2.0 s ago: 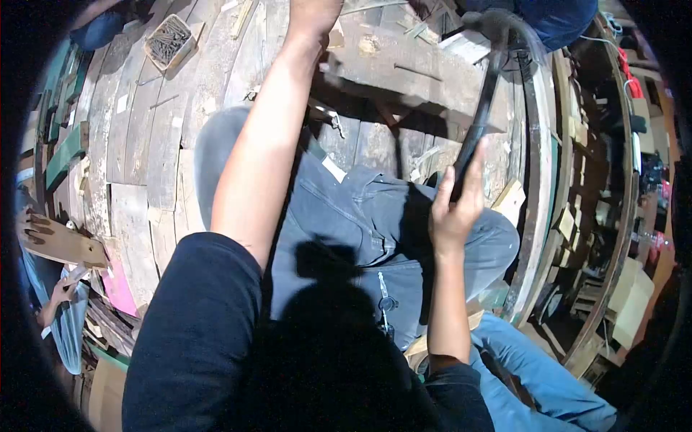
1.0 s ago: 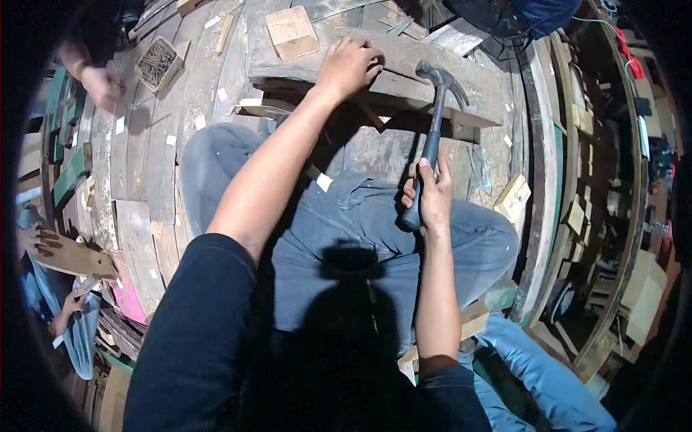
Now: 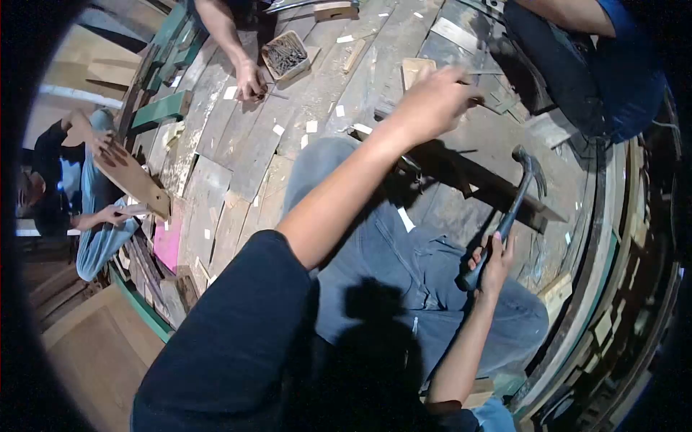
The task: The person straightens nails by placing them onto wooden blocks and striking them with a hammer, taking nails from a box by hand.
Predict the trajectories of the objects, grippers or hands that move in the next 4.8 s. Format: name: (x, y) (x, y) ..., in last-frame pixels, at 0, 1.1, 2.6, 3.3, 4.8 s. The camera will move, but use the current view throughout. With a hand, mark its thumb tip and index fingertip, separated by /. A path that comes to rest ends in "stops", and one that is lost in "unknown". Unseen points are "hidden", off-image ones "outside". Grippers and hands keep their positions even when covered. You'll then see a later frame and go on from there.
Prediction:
left hand: (463, 112)/(479, 95) (284, 83)/(272, 71) (284, 59)/(281, 50) (285, 43)/(281, 38) (286, 27)/(287, 27)
right hand: (498, 232)/(508, 222) (490, 231)/(500, 225) (481, 226)/(497, 219) stops

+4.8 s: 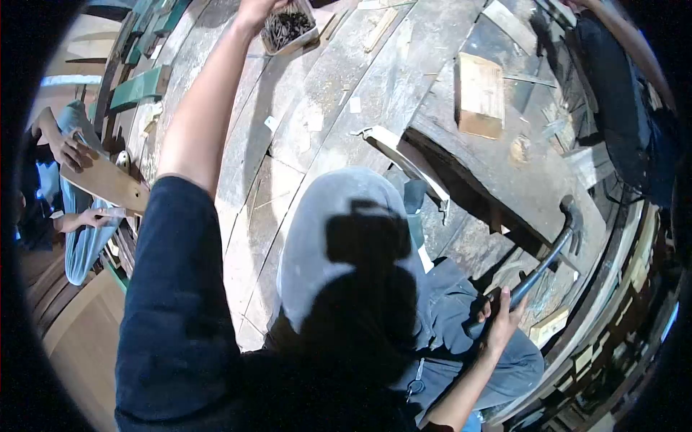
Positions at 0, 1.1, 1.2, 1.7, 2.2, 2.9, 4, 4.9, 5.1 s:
claw hammer with dark grip: (535, 274) (546, 300) (551, 304) (550, 294) (549, 293) (557, 289) (552, 284) stops
left hand: outside (534, 208)/(546, 192) (532, 205)/(543, 188) (538, 209)/(556, 194) (537, 208)/(554, 196) stops
right hand: (508, 287)/(522, 274) (524, 307)/(530, 290) (530, 313)/(534, 294) (529, 310)/(535, 287) (525, 307)/(534, 288) (519, 313)/(553, 303) (513, 313)/(549, 298) (521, 300)/(555, 290) (521, 297)/(554, 287)

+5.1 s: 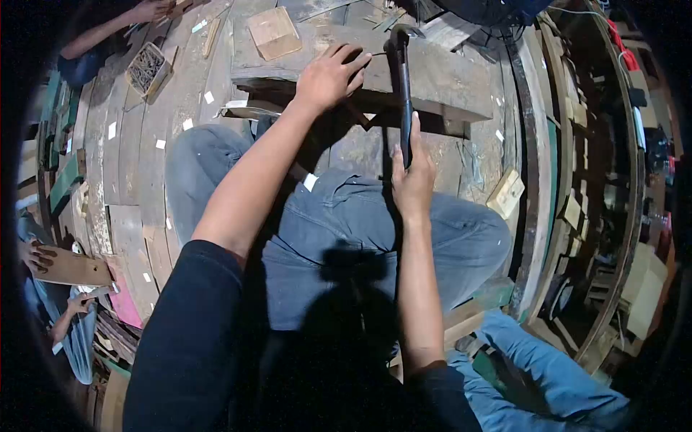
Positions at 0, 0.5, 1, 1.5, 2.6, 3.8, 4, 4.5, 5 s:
claw hammer with dark grip: (407, 110) (406, 107) (407, 106) (405, 106) (419, 126) stops
long rusty nail: (374, 54) (376, 55) (369, 54) (370, 54) hidden (381, 151) (385, 152) (394, 151) (399, 147)
left hand: (361, 73)/(370, 55) (362, 72)/(370, 51) (359, 70)/(365, 50) (358, 73)/(364, 53) (369, 54)/(367, 48) (382, 159)/(384, 153) (385, 160)/(387, 153) stops
right hand: (400, 147)/(419, 112) (400, 150)/(420, 116) (399, 149)/(421, 114) (395, 150)/(416, 118) (402, 147)/(417, 130) (390, 161)/(395, 152) (393, 160)/(399, 151) (406, 156)/(411, 150) (414, 150)/(413, 143)

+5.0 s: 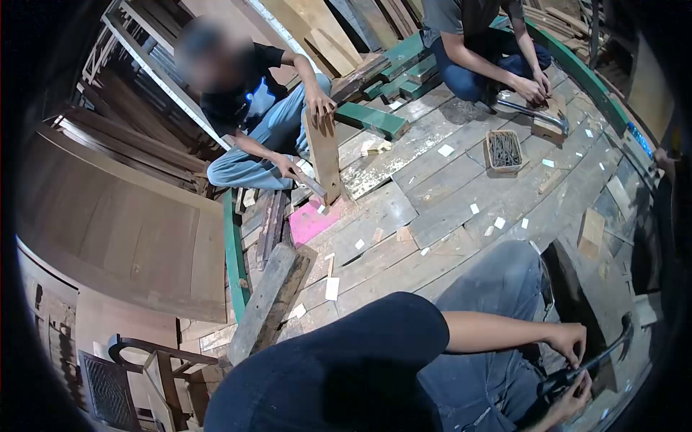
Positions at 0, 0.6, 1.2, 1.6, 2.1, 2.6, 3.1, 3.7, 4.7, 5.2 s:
long rusty nail: (581, 365) (582, 366) (523, 202) hidden hidden hidden hidden hidden hidden hidden
long rusty nail: hidden hidden hidden hidden hidden hidden hidden (511, 144) (508, 142) (602, 287)
left hand: (572, 368)/(576, 363) (574, 368)/(577, 364) (521, 205)/(521, 201) (494, 160)/(490, 161) (494, 149)/(493, 140) (515, 159)/(511, 145) (507, 157)/(502, 143) (505, 154)/(501, 139) (502, 133)/(505, 134) (617, 259)/(616, 260)
right hand: (582, 374)/(583, 370) (582, 373)/(582, 370) (585, 367)/(586, 363) (582, 364)/(583, 362) (580, 364)/(581, 363) (581, 363)/(582, 360) (581, 360)/(582, 358) (580, 361)/(581, 360) (581, 361)/(583, 358) (587, 350)/(591, 341)

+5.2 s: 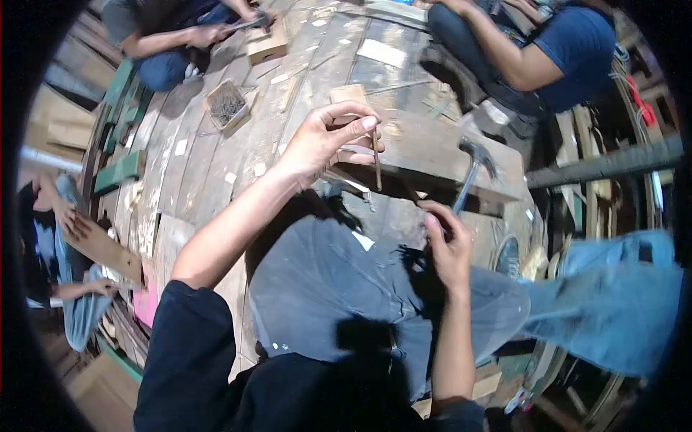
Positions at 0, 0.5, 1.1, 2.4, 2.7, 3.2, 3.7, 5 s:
claw hammer with dark grip: (462, 197) (462, 197) (462, 197) (475, 209) (459, 200) (469, 190) (454, 194) (458, 188)
long rusty nail: (376, 159) (455, 157) (446, 159) (436, 153) stops
left hand: (371, 119)/(376, 119) (446, 156)/(446, 148) (441, 153)/(437, 152) (424, 152)/(420, 146) stops
right hand: (427, 220)/(426, 207) (469, 170)/(469, 167) (460, 167)/(460, 162) (462, 227)/(477, 211) (451, 229)/(466, 203) (458, 224)/(474, 198) (450, 227)/(460, 199) (452, 224)/(464, 194)

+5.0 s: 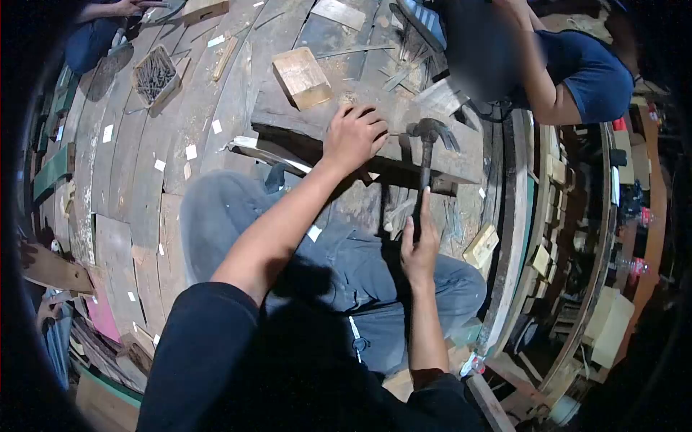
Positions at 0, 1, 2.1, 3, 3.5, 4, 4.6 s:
claw hammer with dark grip: (424, 186) (436, 210) (439, 222) stops
long rusty nail: (394, 135) (402, 132) (424, 215) (428, 211) stops
left hand: (387, 137)/(383, 129) (389, 132)/(385, 123) (425, 211)/(428, 199) (429, 204)/(432, 199) (430, 214)/(431, 206) stops
right hand: (413, 221)/(429, 191) (425, 217)/(443, 197) (426, 229)/(420, 228) (423, 231)/(417, 231) (420, 231)/(419, 224) stops

